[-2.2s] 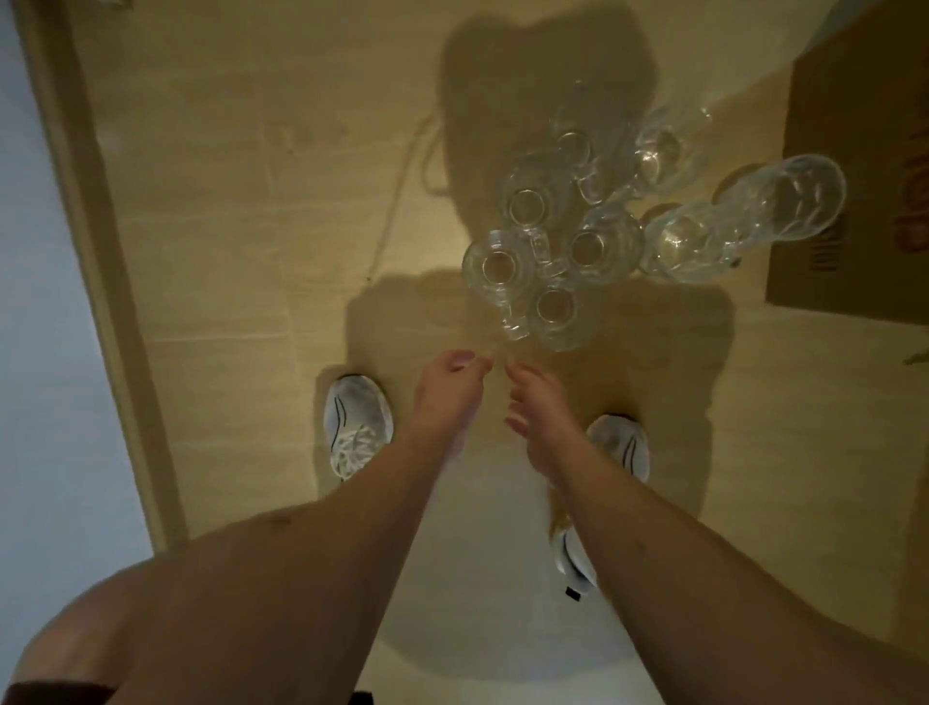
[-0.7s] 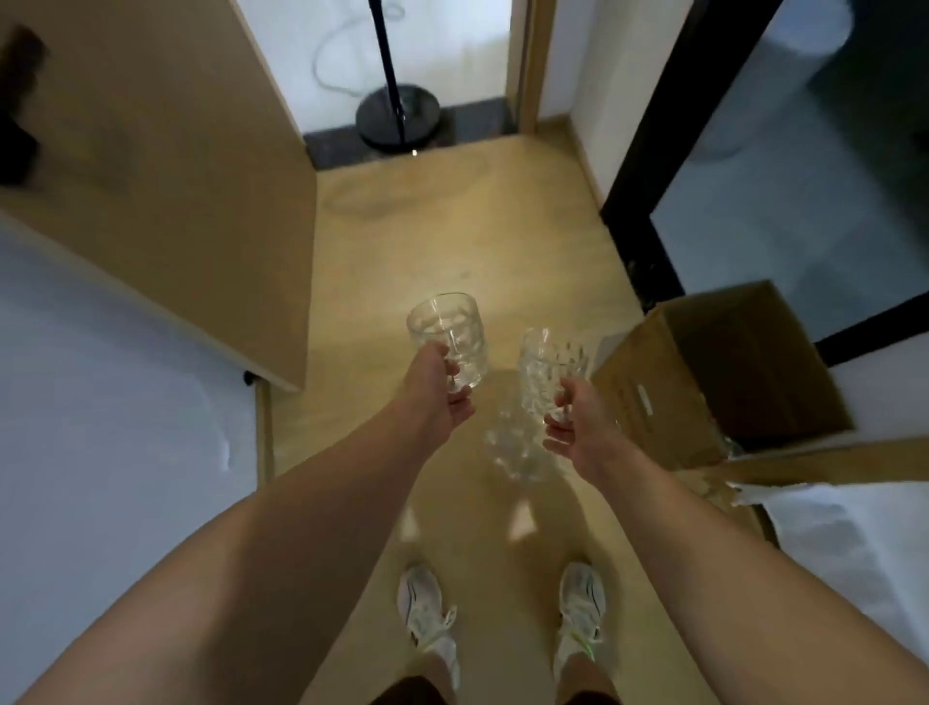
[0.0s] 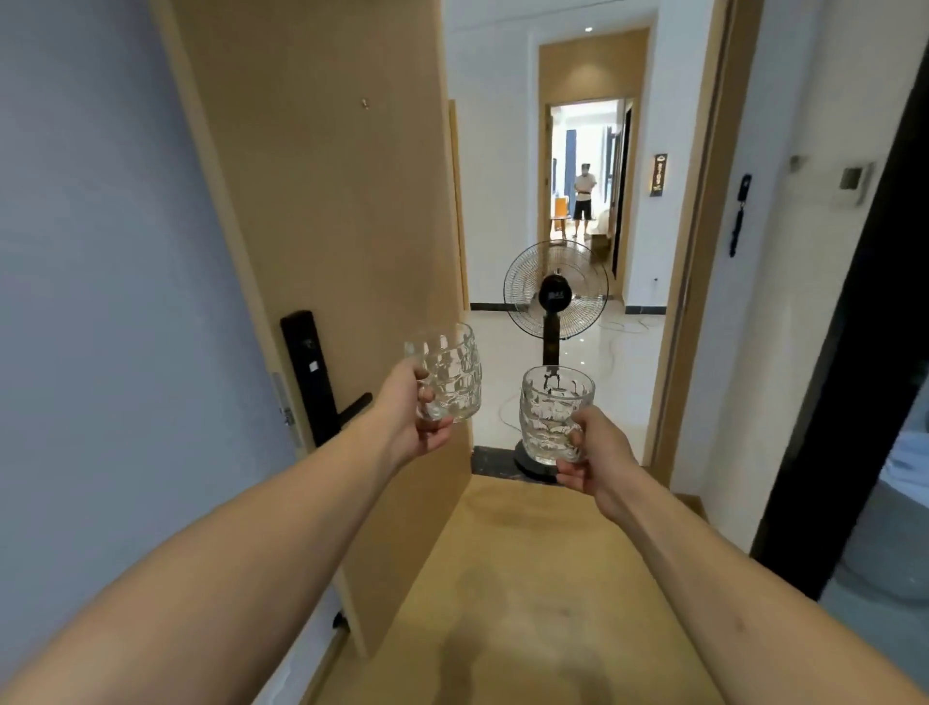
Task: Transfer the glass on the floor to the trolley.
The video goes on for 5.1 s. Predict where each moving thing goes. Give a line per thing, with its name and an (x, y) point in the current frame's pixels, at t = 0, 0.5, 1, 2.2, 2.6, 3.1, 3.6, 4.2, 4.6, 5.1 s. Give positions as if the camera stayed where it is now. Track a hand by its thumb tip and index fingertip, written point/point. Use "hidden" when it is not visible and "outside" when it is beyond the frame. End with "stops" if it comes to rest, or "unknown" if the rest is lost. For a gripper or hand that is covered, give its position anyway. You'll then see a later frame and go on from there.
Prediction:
clear glass mug: (446, 374) (153, 494) hidden hidden hidden hidden hidden hidden hidden hidden
clear glass mug: (556, 414) (334, 466) hidden hidden hidden hidden hidden hidden hidden hidden
left hand: (432, 376)/(424, 390) (126, 504)/(122, 539) unknown
right hand: (575, 414)/(570, 430) (358, 457)/(365, 479) unknown

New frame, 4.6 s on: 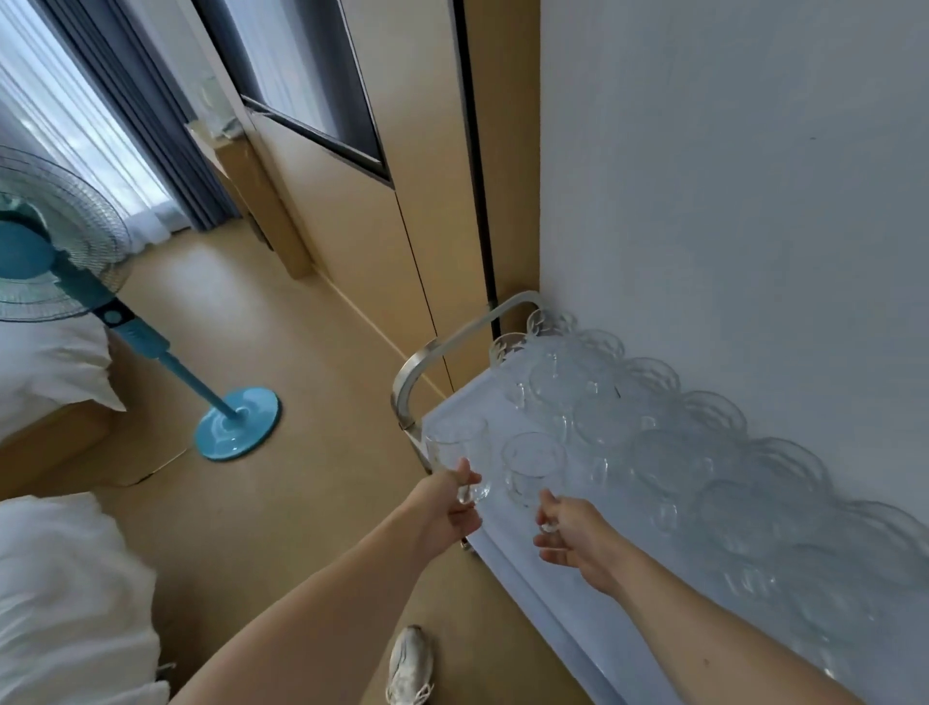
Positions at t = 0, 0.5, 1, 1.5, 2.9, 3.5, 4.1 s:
clear glass mug: (457, 452) (469, 392) (481, 392) (465, 390) hidden hidden hidden
clear glass mug: (534, 468) (514, 425) (508, 412) (508, 424) hidden hidden hidden
left hand: (468, 461)/(480, 484) (471, 428)/(481, 441) (495, 430)/(495, 440) (507, 428)/(497, 422) unknown
right hand: (544, 490)/(539, 520) (528, 474)/(514, 480) (524, 457)/(518, 464) (558, 489)/(581, 495) unknown

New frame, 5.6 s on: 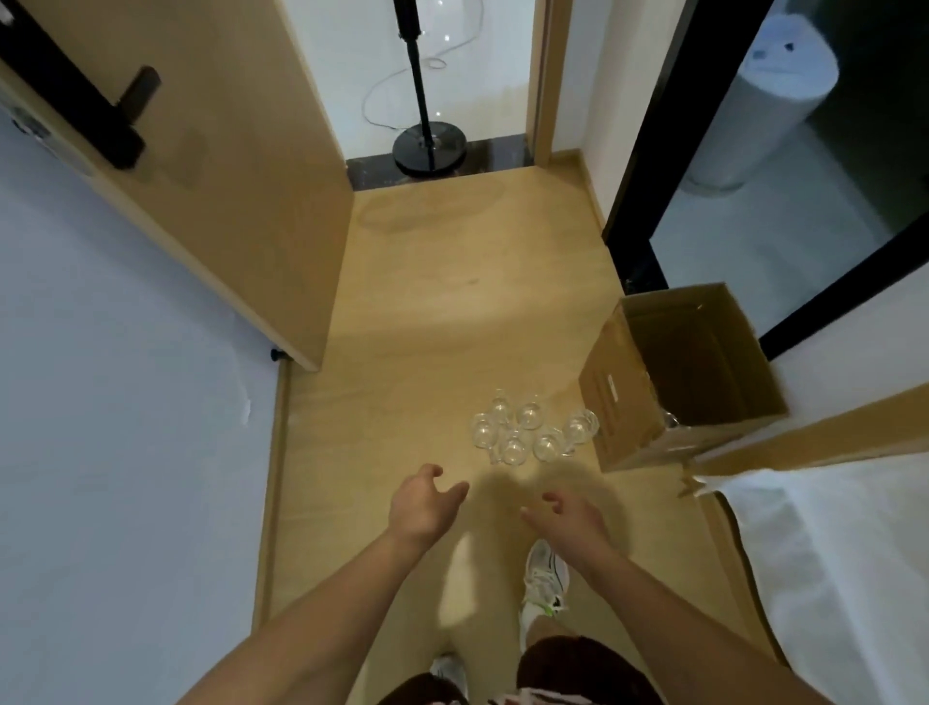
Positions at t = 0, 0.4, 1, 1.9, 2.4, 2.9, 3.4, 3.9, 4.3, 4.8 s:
clear glass mug: (483, 430) (483, 430) (483, 430) (470, 404) (423, 140) (38, 51) hidden hidden hidden hidden
clear glass mug: (512, 449) (512, 449) (512, 449) (531, 430) (524, 174) (323, 42) hidden hidden hidden hidden
left hand: (466, 479)/(440, 471) (492, 440)/(472, 439) (493, 452)/(489, 454) (476, 407)/(481, 411) (415, 131)/(422, 140) outside unknown
right hand: (523, 508)/(543, 494) (530, 460)/(544, 464) (493, 455)/(488, 461) (519, 433)/(514, 437) (531, 169)/(524, 183) (349, 24)/(374, 63) unknown

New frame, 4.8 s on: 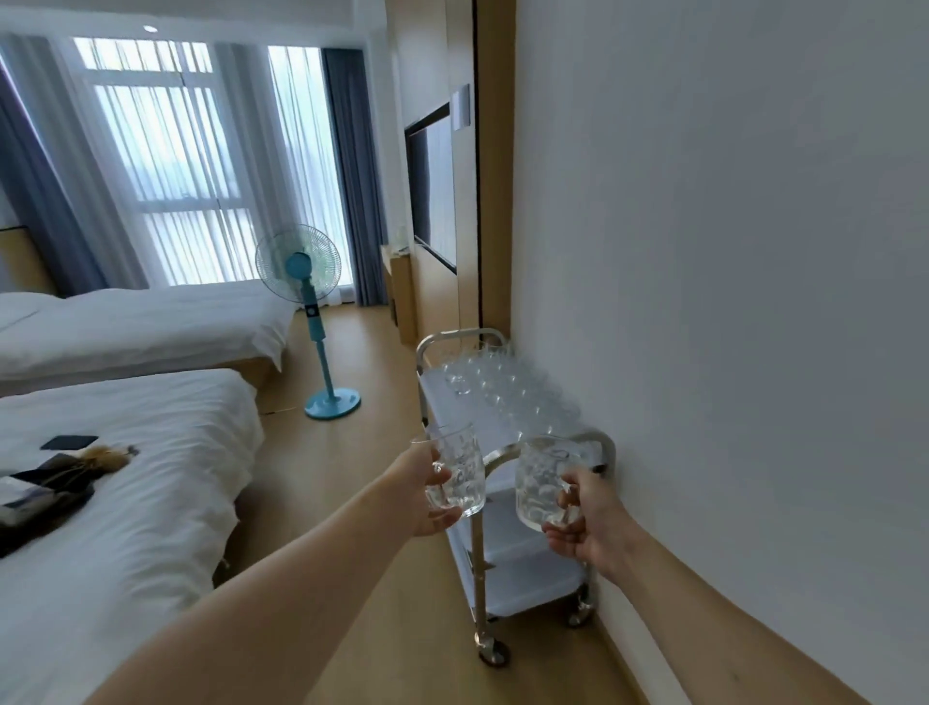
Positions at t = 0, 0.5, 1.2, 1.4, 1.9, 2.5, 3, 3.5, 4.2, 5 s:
clear glass mug: (453, 470) (383, 441) (389, 389) (401, 385) (441, 377) (458, 377) (459, 379) hidden hidden hidden
clear glass mug: (547, 484) (446, 438) (434, 409) (442, 404) (466, 394) (475, 394) (474, 393) hidden hidden hidden
left hand: (448, 456)/(455, 472) (379, 430)/(388, 441) (394, 390)/(398, 398) (405, 387)/(406, 394) (437, 393)/(438, 396) (447, 396)/(450, 399) (445, 392)/(433, 394) (462, 382)/(477, 383) (326, 677)/outside unknown
right hand: (565, 475)/(562, 502) (453, 435)/(452, 448) (437, 409)/(433, 416) (445, 405)/(440, 411) (459, 412)/(453, 414) (464, 411)/(455, 412) (455, 401)/(462, 414) (460, 394)/(482, 402) outside unknown

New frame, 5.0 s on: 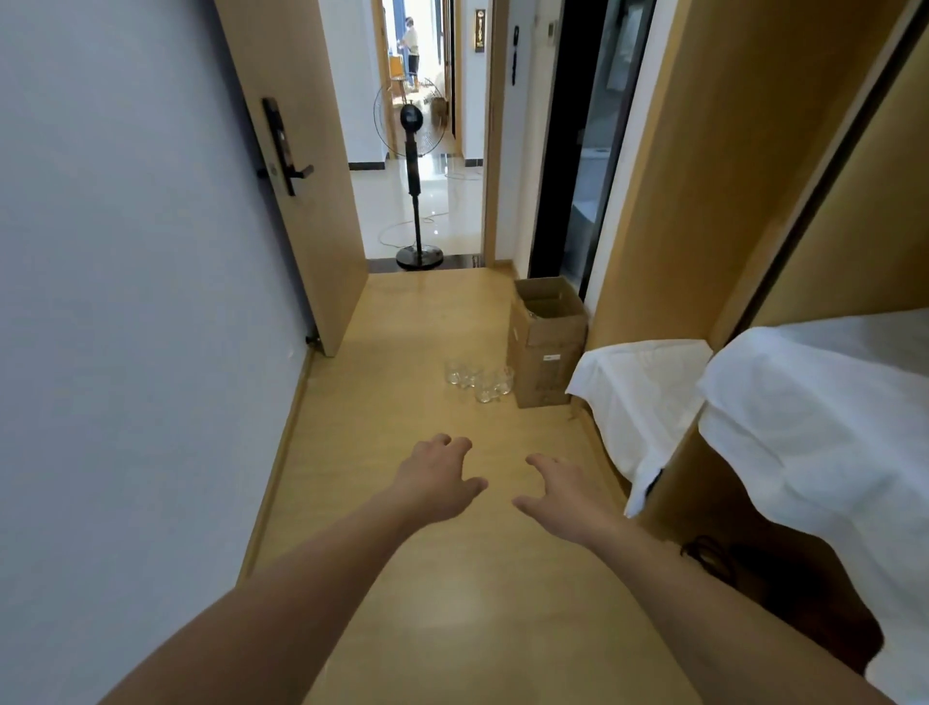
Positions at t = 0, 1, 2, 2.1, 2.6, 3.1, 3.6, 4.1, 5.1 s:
clear glass mug: (454, 374) (454, 374) (454, 374) (454, 374) (454, 374) (451, 373) (452, 378) (442, 317) (359, 127)
clear glass mug: (485, 390) (485, 390) (485, 390) (485, 390) (485, 390) (485, 391) (483, 383) (483, 312) (412, 125)
left hand: (487, 479)/(466, 443) (479, 323)/(464, 316) (475, 290)/(465, 296) (480, 293)/(470, 299) (479, 340)/(473, 346) (465, 373)/(466, 374) (457, 369)/(459, 374) (448, 303)/(452, 305) (375, 108)/(386, 111)
right hand: (512, 494)/(528, 454) (491, 344)/(500, 333) (500, 307)/(508, 312) (504, 309)/(511, 314) (497, 353)/(504, 359) (491, 394)/(496, 391) (483, 387)/(485, 388) (481, 310)/(481, 317) (422, 118)/(429, 125)

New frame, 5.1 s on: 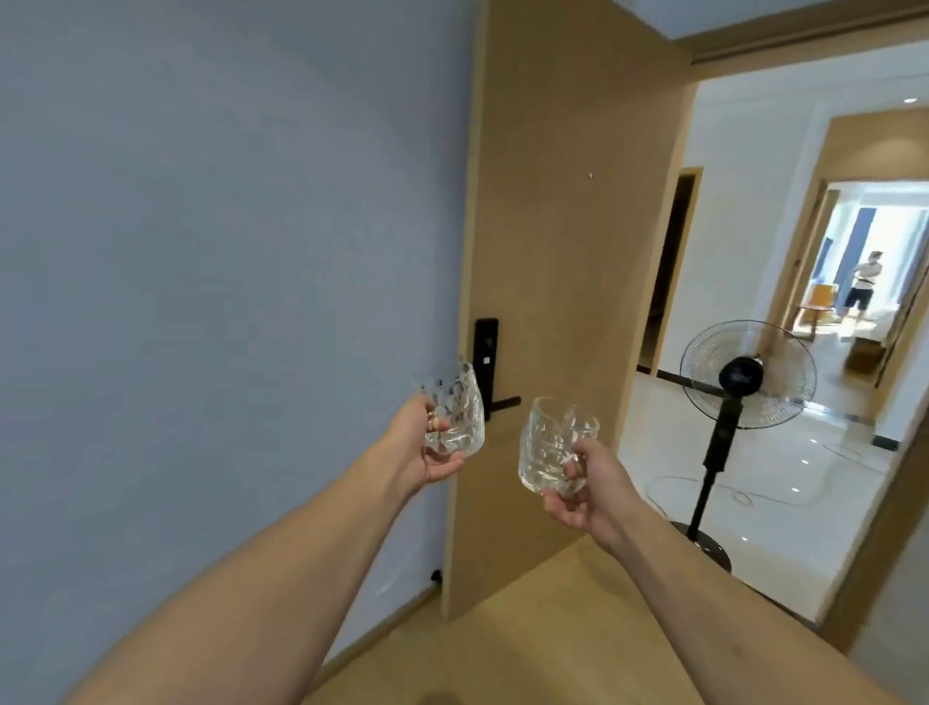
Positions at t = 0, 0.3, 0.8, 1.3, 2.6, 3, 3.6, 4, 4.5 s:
clear glass mug: (450, 411) (203, 381) hidden hidden hidden hidden hidden hidden hidden
clear glass mug: (556, 446) (379, 401) outside hidden hidden hidden hidden hidden hidden
left hand: (440, 406)/(443, 423) (179, 386)/(191, 407) unknown
right hand: (569, 449)/(570, 474) (384, 408)/(390, 436) outside unknown

